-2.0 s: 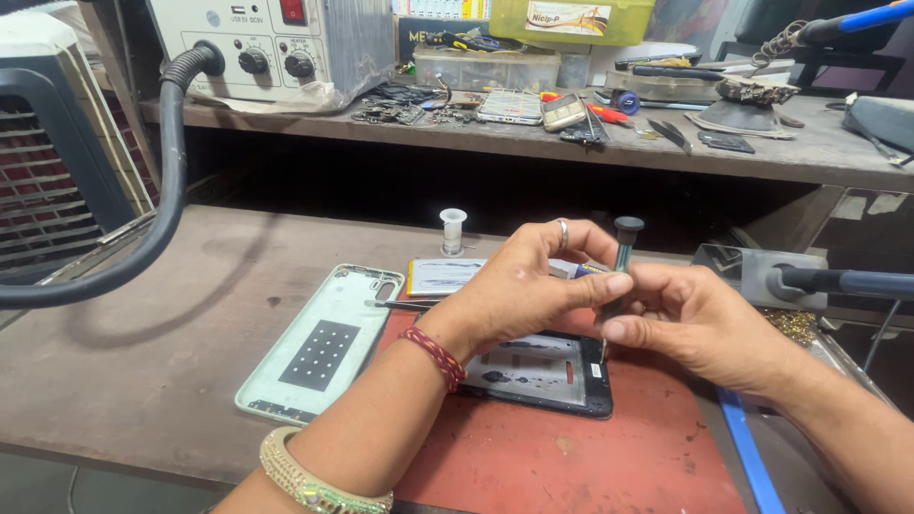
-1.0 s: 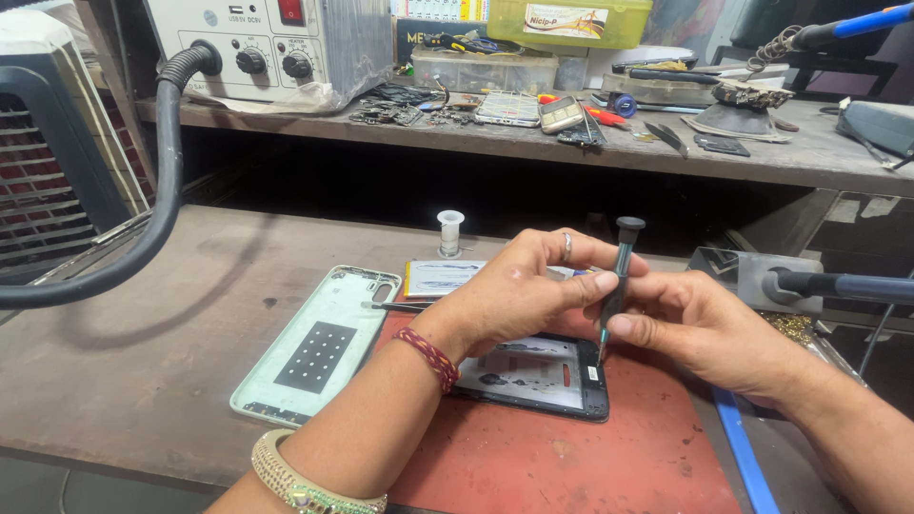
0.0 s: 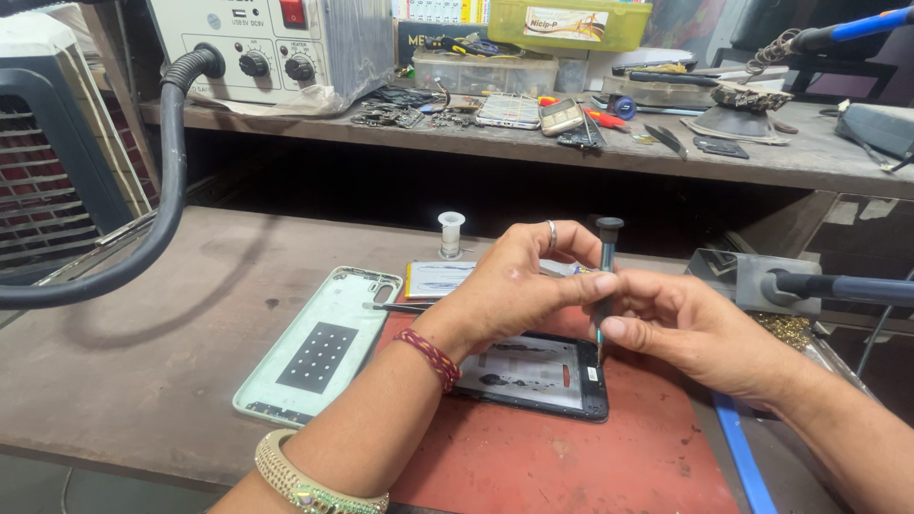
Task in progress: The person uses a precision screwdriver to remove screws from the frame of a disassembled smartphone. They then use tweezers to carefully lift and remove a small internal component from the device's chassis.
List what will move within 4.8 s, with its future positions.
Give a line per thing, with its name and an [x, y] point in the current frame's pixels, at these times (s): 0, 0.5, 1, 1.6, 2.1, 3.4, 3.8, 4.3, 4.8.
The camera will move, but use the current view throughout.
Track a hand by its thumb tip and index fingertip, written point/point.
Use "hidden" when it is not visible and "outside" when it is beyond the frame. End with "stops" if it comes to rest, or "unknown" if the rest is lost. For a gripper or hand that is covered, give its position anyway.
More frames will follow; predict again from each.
black and teal precision screwdriver: [604, 288] [605, 288] [600, 289] [603, 290] [599, 290] [633, 270] stops
left hand: [609, 283]/[603, 272] [616, 284]/[628, 272] [622, 301]/[589, 285] [608, 274]/[620, 273] [615, 285]/[596, 282] [600, 349]/[603, 342] [592, 325]/[592, 321] [599, 325]/[596, 332] [562, 350]/[570, 336]
right hand: [607, 327]/[578, 307] [609, 323]/[574, 310] [604, 329]/[579, 321] [609, 330]/[577, 317] [604, 332]/[573, 315] [629, 296]/[621, 301] [624, 295]/[622, 303] [627, 297]/[620, 299] [618, 299]/[611, 303]

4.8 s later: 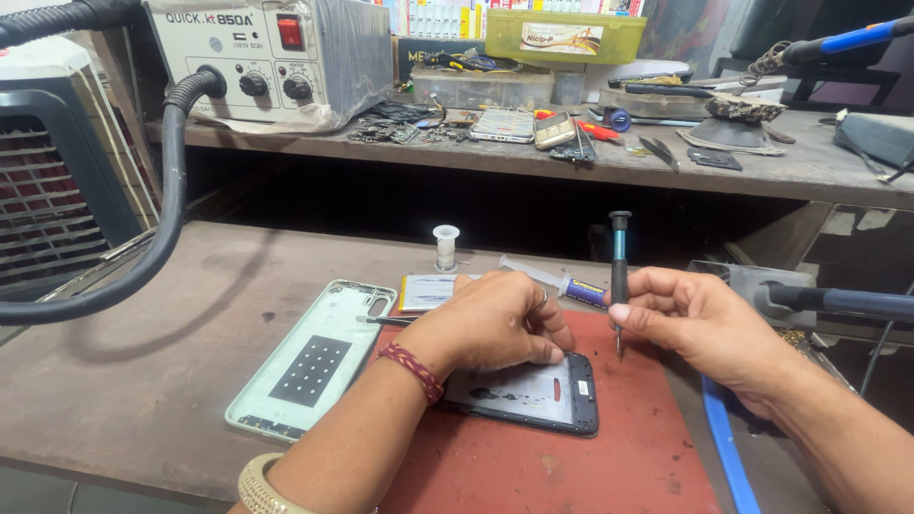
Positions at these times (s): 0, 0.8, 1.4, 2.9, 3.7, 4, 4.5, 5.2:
black and teal precision screwdriver: [620, 281] [626, 291] [612, 300] [589, 308] [582, 308] stops
black opened smartphone chassis: [504, 387] [489, 369] stops
left hand: [555, 362]/[563, 348] [528, 338]/[538, 331] [530, 344]/[542, 333] [560, 300]/[568, 289] [585, 290]/[600, 276] [583, 297]/[590, 281] [591, 304]/[606, 293] [587, 298]/[607, 291]
right hand: [610, 311]/[604, 314] [603, 319]/[602, 310] [607, 339]/[592, 321] [584, 354]/[563, 350] [586, 349]/[569, 340] [589, 347]/[576, 337] [590, 340]/[567, 324] [587, 347]/[557, 337]

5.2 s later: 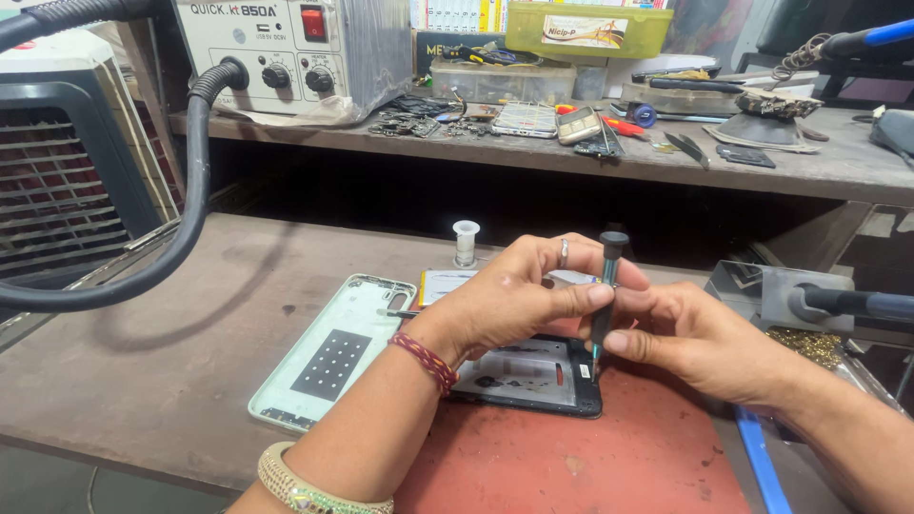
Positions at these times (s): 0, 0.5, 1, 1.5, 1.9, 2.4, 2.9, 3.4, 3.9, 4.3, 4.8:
left hand: [612, 293]/[633, 287] [626, 310]/[593, 280] [606, 285]/[635, 272] [615, 305]/[598, 284] [624, 312]/[608, 283] [607, 293]/[600, 290] [605, 286]/[621, 274] [615, 304]/[592, 290] [612, 296]/[616, 276] [613, 302]/[584, 293] [599, 285]/[617, 276]
right hand: [609, 344]/[578, 333] [605, 341]/[582, 327] [613, 340]/[581, 330] [617, 336]/[587, 312] [602, 337]/[574, 310] [605, 348]/[571, 322] [599, 347]/[583, 338] [604, 344]/[575, 328] [597, 344]/[565, 326] stops

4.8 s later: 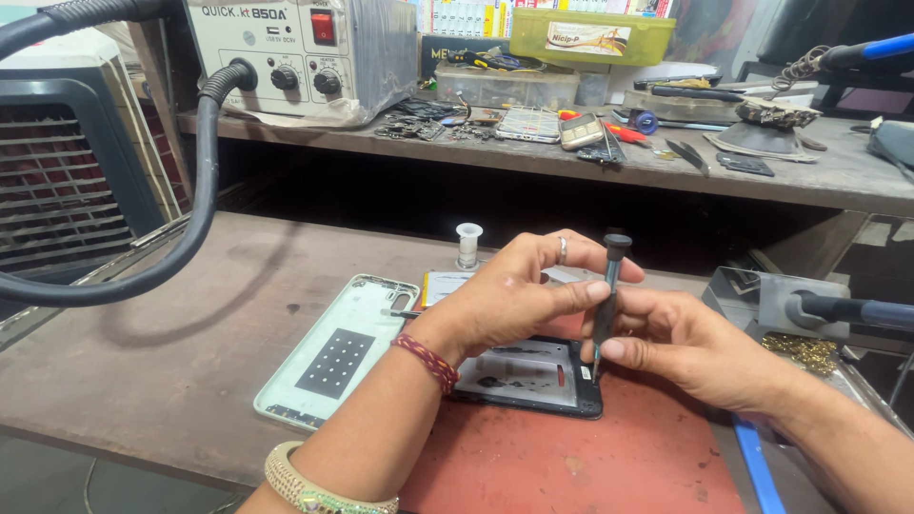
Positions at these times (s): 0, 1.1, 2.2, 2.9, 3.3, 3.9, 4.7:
left hand: [606, 289]/[624, 279] [619, 307]/[595, 289] [612, 283]/[635, 276] [621, 291]/[609, 262] [571, 345]/[575, 323] [567, 367]/[581, 340] [578, 335]/[580, 322]
right hand: [608, 349]/[572, 322] [609, 349]/[580, 321] [612, 345]/[576, 335] [615, 335]/[586, 316] [619, 331]/[597, 317] [613, 334]/[583, 312] [614, 342]/[583, 328]

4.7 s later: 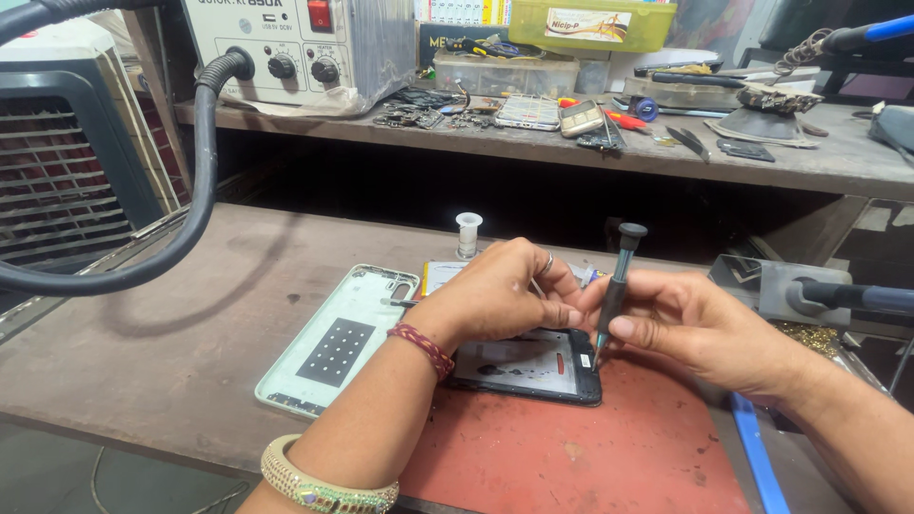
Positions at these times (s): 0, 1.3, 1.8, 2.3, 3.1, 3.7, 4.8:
left hand: [575, 323]/[577, 309] [616, 292]/[633, 277] [627, 312]/[589, 284] [608, 287]/[619, 284] [599, 250]/[615, 256] [565, 355]/[578, 326] [565, 356]/[579, 331]

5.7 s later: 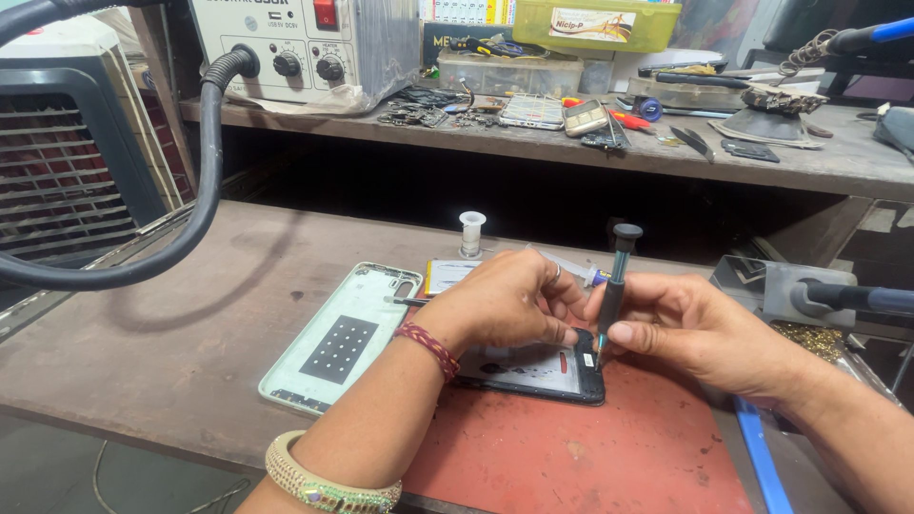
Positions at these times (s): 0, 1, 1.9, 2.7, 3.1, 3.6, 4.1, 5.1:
left hand: [571, 347]/[580, 321] [621, 283]/[653, 279] [615, 282]/[633, 273] [614, 279]/[628, 268] [622, 301]/[586, 284] [614, 277]/[626, 270] [628, 295]/[590, 274] [612, 285]/[623, 278]
right hand: [611, 335]/[588, 324] [623, 331]/[595, 310] [613, 337]/[590, 319] [606, 337]/[589, 327] [611, 337]/[593, 326] [617, 333]/[590, 326] [607, 336]/[586, 320] [608, 331]/[571, 317]

